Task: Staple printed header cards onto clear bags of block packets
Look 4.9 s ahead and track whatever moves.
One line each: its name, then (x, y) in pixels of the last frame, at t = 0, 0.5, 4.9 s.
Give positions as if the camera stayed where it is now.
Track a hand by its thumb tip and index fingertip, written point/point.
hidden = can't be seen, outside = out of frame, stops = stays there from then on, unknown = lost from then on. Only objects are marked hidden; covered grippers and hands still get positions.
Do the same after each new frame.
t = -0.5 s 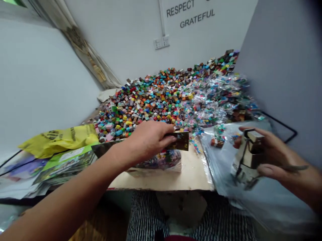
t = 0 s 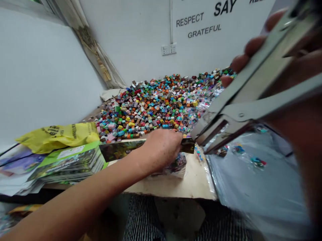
metal plier stapler: (240, 142) (209, 94) (71, 130)
clear bag of blocks with printed header card: (151, 156) (146, 159) (127, 173)
left hand: (179, 145)/(176, 145) (175, 147)/(175, 148) (121, 161)/(125, 158)

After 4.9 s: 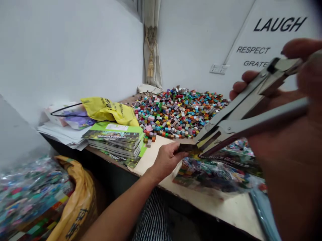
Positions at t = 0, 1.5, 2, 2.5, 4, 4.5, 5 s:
metal plier stapler: (248, 112) (200, 128) (198, 130) (199, 131) (258, 125) hidden hidden
clear bag of blocks with printed header card: (219, 169) (215, 168) (213, 167) (215, 168) (227, 173) (216, 170) (223, 163)
left hand: (189, 154)/(188, 152) (184, 156)/(184, 156) (181, 156)/(184, 156) (180, 156)/(185, 156) (193, 164)/(187, 140) (193, 151)/(194, 155) (204, 155)/(201, 136)
right hand: (304, 63)/(297, 47) (193, 117)/(205, 97) (191, 116)/(203, 101) (193, 121)/(204, 103) (265, 108)/(289, 56) unknown

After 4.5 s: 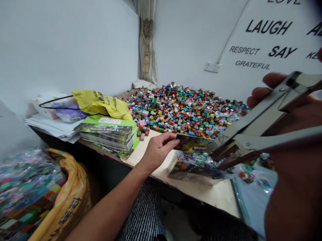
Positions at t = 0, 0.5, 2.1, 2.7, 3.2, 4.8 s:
clear bag of blocks with printed header card: (200, 158) (207, 152) stops
left hand: (179, 141)/(180, 144) (188, 144)/(187, 127) outside outside outside/(312, 230) outside

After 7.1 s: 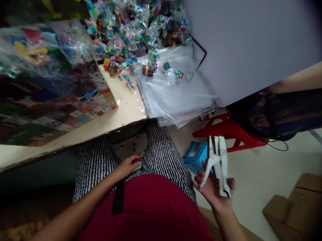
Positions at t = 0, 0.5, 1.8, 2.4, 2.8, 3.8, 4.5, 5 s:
metal plier stapler: (217, 165) (204, 172) hidden hidden hidden hidden hidden hidden
clear bag of blocks with printed header card: (50, 74) (50, 74) (50, 74) (50, 74) (50, 74) outside (29, 103) (31, 103)
right hand: (225, 175)/(199, 163) (210, 172)/(203, 173) unknown

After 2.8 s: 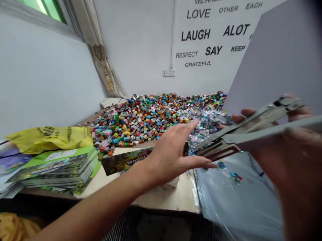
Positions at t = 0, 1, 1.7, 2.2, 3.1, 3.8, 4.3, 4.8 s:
metal plier stapler: (258, 161) (233, 99) (203, 115) (193, 117) (189, 122) (180, 135) (182, 137) (182, 134)
left hand: (215, 163)/(204, 129) (191, 141)/(188, 127) (171, 151)/(171, 153) (170, 152)/(169, 154) (169, 155)/(171, 158) (171, 153)/(172, 155) stops

